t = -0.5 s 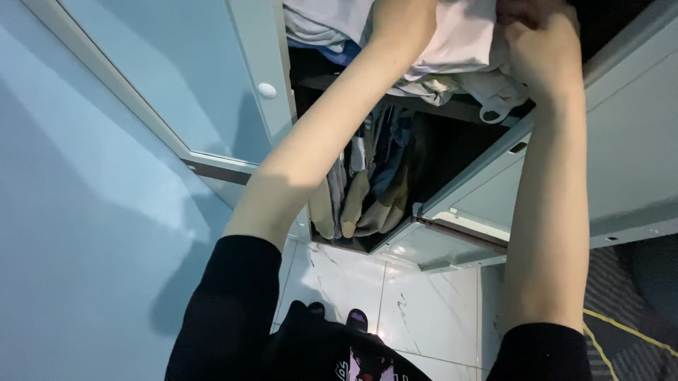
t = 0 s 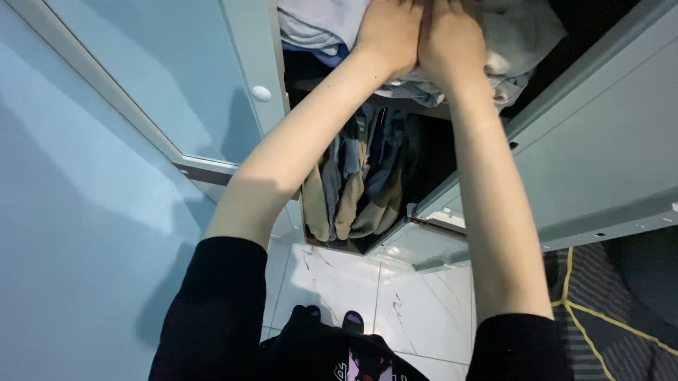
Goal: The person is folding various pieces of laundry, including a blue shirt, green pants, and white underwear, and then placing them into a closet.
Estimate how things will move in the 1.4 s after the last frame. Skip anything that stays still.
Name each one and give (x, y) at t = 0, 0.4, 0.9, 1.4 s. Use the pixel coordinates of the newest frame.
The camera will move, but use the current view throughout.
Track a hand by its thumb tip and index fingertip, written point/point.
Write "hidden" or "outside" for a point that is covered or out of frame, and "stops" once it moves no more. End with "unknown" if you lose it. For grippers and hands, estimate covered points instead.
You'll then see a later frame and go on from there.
white folded garment: (422, 42) (428, 15) (431, 17) (432, 18)
left hand: (412, 33)/(413, 12) (422, 16)/outside (425, 33)/outside (426, 38)/outside
right hand: (428, 14)/(432, 6) (431, 15)/(456, 7) (459, 9)/outside (448, 22)/(450, 3)

